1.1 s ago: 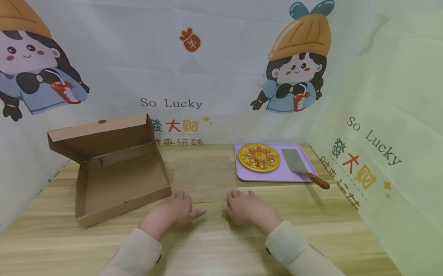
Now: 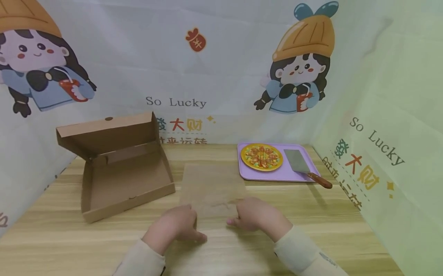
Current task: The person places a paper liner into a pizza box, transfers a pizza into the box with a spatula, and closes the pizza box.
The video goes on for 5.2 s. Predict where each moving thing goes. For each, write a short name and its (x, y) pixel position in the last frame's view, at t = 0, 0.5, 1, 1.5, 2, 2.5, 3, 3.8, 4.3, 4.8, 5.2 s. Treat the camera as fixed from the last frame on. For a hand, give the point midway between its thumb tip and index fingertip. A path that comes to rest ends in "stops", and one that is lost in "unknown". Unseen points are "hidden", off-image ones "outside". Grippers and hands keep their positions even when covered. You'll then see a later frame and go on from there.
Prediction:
brown paper liner: (213, 189) (211, 191) (214, 189) (211, 190) (215, 189) (211, 189) (213, 183) (201, 176) (189, 173) (165, 177) (144, 176)
left hand: (194, 228) (192, 209) (194, 201) (189, 193) (192, 192) (184, 178) (183, 182) (175, 183) (164, 181) (138, 180) (115, 182)
right hand: (226, 211) (229, 217) (225, 213) (228, 216) (226, 214) (226, 217) (226, 215) (227, 191) (229, 179) (232, 174) (231, 175)

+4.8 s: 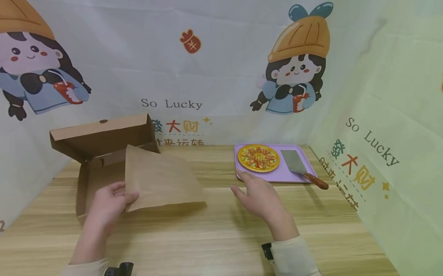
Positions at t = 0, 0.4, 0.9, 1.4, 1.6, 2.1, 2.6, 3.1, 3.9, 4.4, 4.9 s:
brown paper liner: (161, 179) (140, 178) (125, 176) (128, 175) (129, 177) (128, 181) (128, 182) (128, 182) (124, 180) stops
left hand: (134, 183) (111, 185) (95, 182) (99, 187) (100, 187) (100, 190) (103, 187) (111, 181) (161, 168) (179, 177) (181, 181)

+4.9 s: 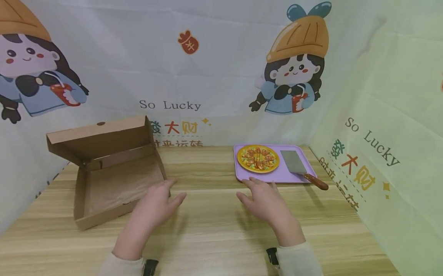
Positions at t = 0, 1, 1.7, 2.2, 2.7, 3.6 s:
left hand: (179, 183) (177, 184) (169, 188) (132, 187) unknown

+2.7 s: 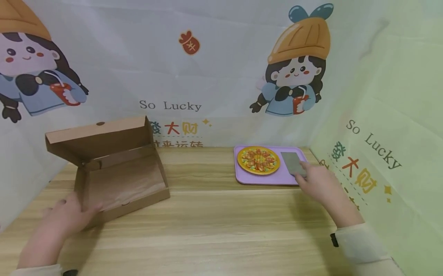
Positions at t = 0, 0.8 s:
right hand: (286, 166) (297, 178)

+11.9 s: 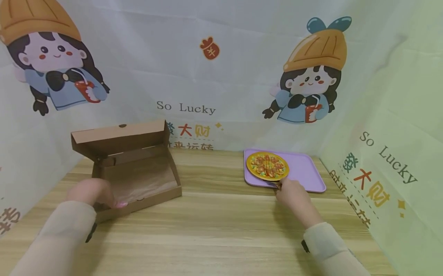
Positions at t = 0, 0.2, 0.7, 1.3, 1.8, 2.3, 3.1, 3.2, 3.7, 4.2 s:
toy pizza: (268, 166) (268, 167) (269, 166) (268, 163) (267, 163) (263, 163) (259, 162) (257, 161) (252, 161) (244, 158)
metal spatula with wooden handle: (276, 183) (276, 183) (278, 182) (279, 180) (279, 180) (276, 180) (274, 179) (273, 178) (268, 178) (260, 176)
right hand: (271, 187) (273, 188) (274, 186) (274, 183) (274, 186) (269, 182) (267, 182) (266, 181) (262, 180) (255, 177)

